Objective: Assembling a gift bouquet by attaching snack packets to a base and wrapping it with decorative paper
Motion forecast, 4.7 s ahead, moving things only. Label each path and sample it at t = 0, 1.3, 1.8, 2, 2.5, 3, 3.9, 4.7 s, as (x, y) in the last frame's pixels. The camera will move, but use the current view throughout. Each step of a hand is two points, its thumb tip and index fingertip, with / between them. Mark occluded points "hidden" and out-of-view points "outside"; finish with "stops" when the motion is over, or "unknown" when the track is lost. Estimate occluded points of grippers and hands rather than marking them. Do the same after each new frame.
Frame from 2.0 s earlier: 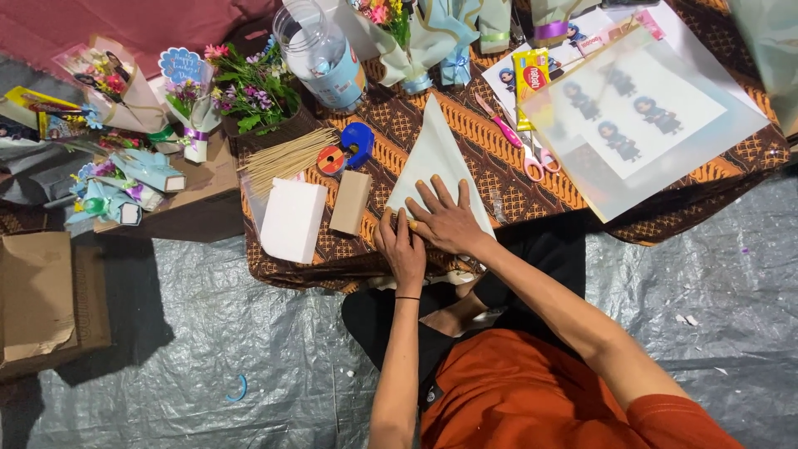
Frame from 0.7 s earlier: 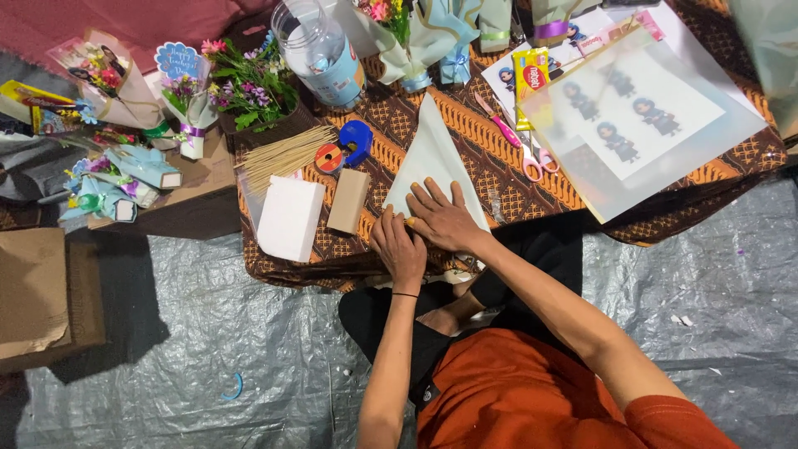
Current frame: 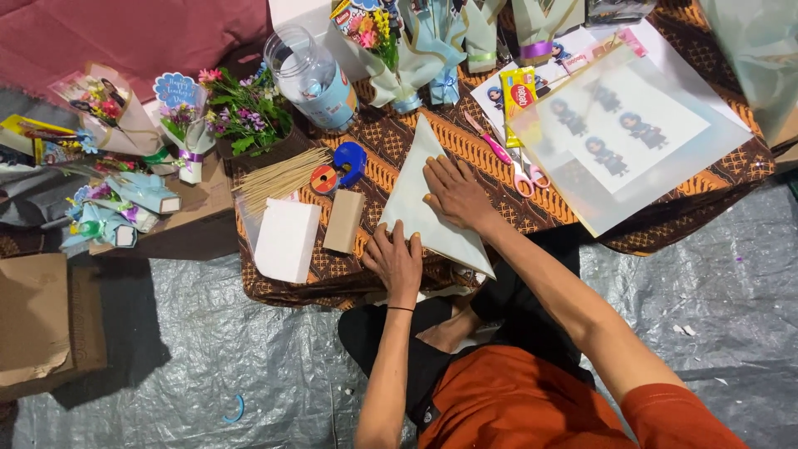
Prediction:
pale gold-edged wrapping sheet, creased: (431, 200) (431, 199) (428, 200) (427, 198) (428, 202) (429, 197) (402, 265) (450, 197)
left hand: (416, 234)/(400, 222) (429, 236)/(398, 222) (429, 240)/(396, 223) (429, 241)/(396, 225) (431, 243)/(395, 223) (465, 266)/(485, 247) (325, 226)/(323, 235) (409, 238)/(400, 222)
right hand: (425, 195)/(426, 169) (437, 185)/(437, 159) (460, 237)/(455, 201) (472, 259)/(461, 218) (481, 247)/(462, 228) (473, 252)/(459, 232) (490, 253)/(486, 254) (507, 243)/(507, 236)

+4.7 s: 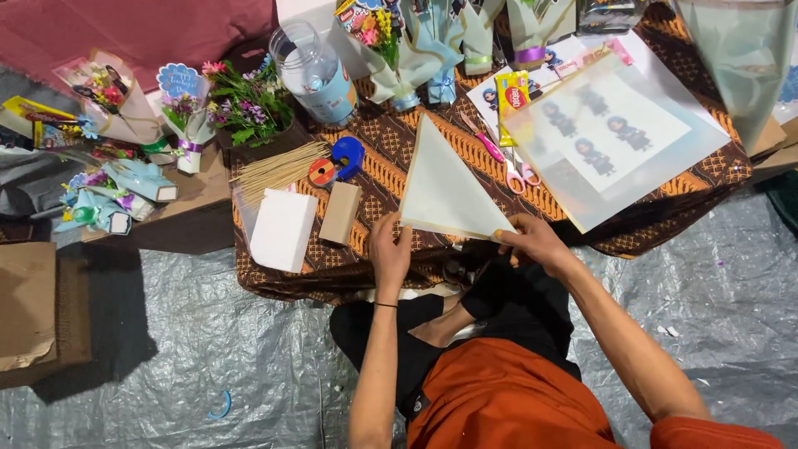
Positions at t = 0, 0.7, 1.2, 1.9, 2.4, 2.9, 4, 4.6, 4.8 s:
pale gold-edged wrapping sheet, creased: (448, 190) (450, 184) (454, 183) (452, 202) (451, 200) (457, 203) (437, 201) (438, 207) (438, 208)
left hand: (408, 227)/(400, 213) (407, 236)/(408, 224) (436, 241)/(434, 238) (426, 248)/(420, 242) (424, 252)/(417, 245) (396, 232)/(387, 229) (458, 214)/(445, 195) (437, 190)/(418, 168) (422, 193)/(402, 174)
right hand: (501, 235)/(501, 230) (513, 224)/(505, 198) (518, 230)/(512, 230) (486, 245)/(488, 255) (487, 241)/(492, 251) (492, 244)/(499, 254) (480, 238)/(491, 250) (480, 247)/(493, 257) (485, 243)/(493, 252)

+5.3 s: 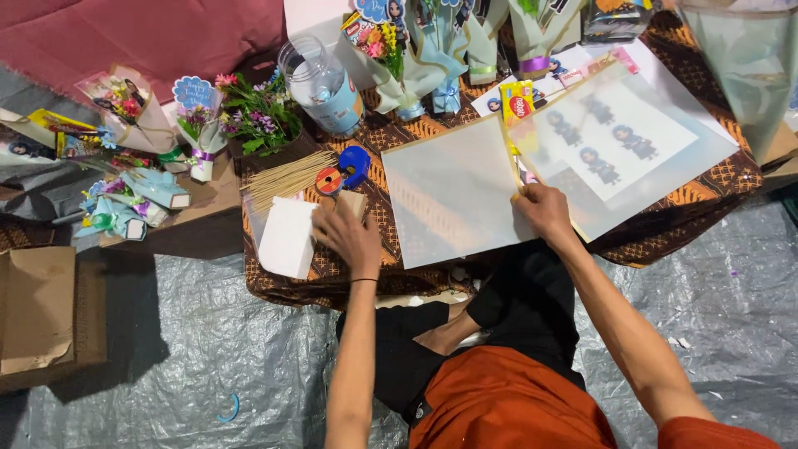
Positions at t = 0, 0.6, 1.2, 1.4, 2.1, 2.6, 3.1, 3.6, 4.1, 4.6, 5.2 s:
pale gold-edged wrapping sheet, creased: (455, 191) (461, 183) (624, 131) (622, 134) (629, 149) stops
yellow snack packet: (519, 115) (519, 115) (519, 115) (519, 115) (519, 115) (520, 123) (458, 162) (406, 178) (401, 169) stops
left hand: (370, 214)/(342, 194) (367, 212)/(341, 199) (369, 218)/(377, 195) (402, 228)/(405, 207) (403, 225)/(405, 207) (406, 225)/(407, 208) (408, 227)/(409, 210) (405, 228)/(404, 210) (419, 229)/(410, 205) stops
right hand: (518, 202)/(518, 202) (527, 182)/(524, 177) (694, 167)/(700, 163) (706, 163)/(716, 156) (515, 172)/(521, 173) (519, 170)/(530, 168) (470, 207)/(474, 207) (421, 219)/(427, 214) (559, 183)/(556, 179) (694, 208)/(714, 210) (699, 196)/(710, 185)

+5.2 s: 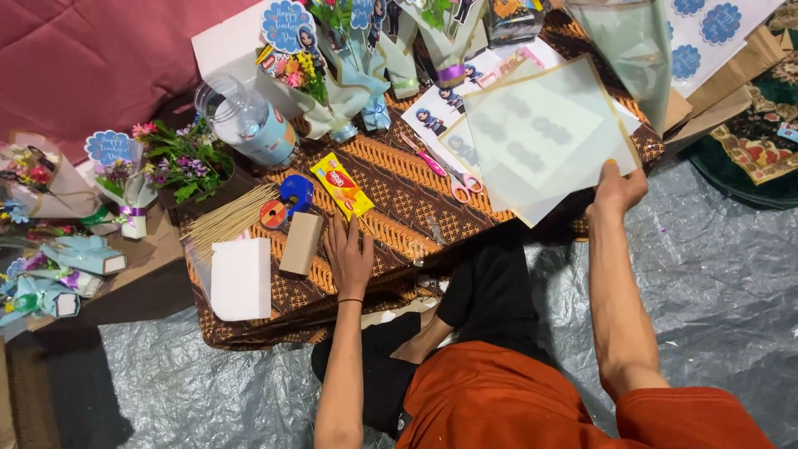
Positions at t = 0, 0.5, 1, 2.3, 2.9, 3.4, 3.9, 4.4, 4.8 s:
pale gold-edged wrapping sheet, creased: (550, 135) (551, 143) (539, 140) (574, 72) (552, 75) (540, 107) (518, 106) (523, 99) (533, 108)
translucent gold-edged wrapping sheet: (539, 142) (539, 142) (539, 142) (557, 91) (542, 84) (533, 112) (524, 101) (529, 95) (543, 99)
left hand: (368, 235)/(354, 215) (368, 236)/(354, 216) (366, 233)/(353, 215) (367, 236)/(354, 216) (366, 237)/(353, 216) (365, 233)/(353, 216) (366, 233)/(353, 217) (437, 217)/(443, 205) (510, 192)/(511, 189)
right hand: (612, 167)/(619, 156) (628, 133)/(635, 144) (614, 135)/(617, 134) (604, 40)/(598, 40) (603, 88)/(602, 77) (600, 111)/(606, 113) (570, 128)/(568, 104) (584, 101)/(581, 108) (604, 97)/(602, 105)

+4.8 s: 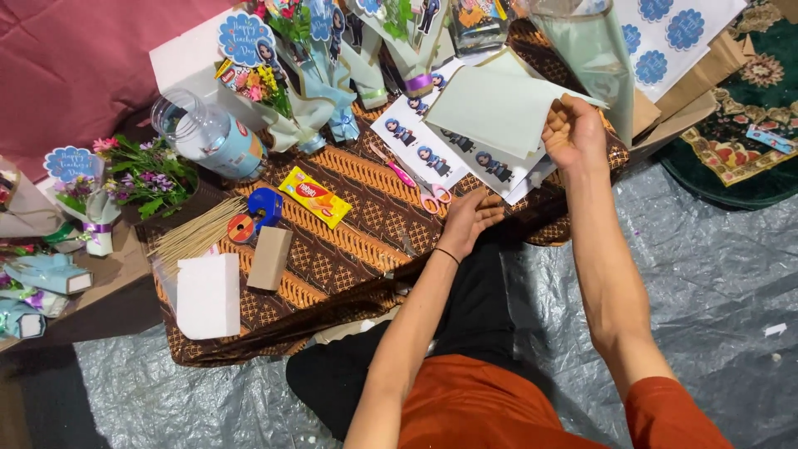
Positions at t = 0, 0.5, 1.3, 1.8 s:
pale gold-edged wrapping sheet, creased: (499, 109) (520, 105) (514, 115) (514, 115)
translucent gold-edged wrapping sheet: (506, 100) (523, 102) (514, 113) (514, 113)
pink-handled scissors: (429, 192) (429, 192) (411, 194) hidden
pink craft knife: (397, 170) (397, 170) (390, 175) (337, 190)
left hand: (481, 191)/(484, 188) (484, 183)/(490, 180) (432, 207)/(433, 189) (383, 212)/(376, 187)
right hand: (566, 95)/(565, 103) (576, 117)/(579, 125) (578, 137)/(576, 138) (506, 161)/(502, 151)

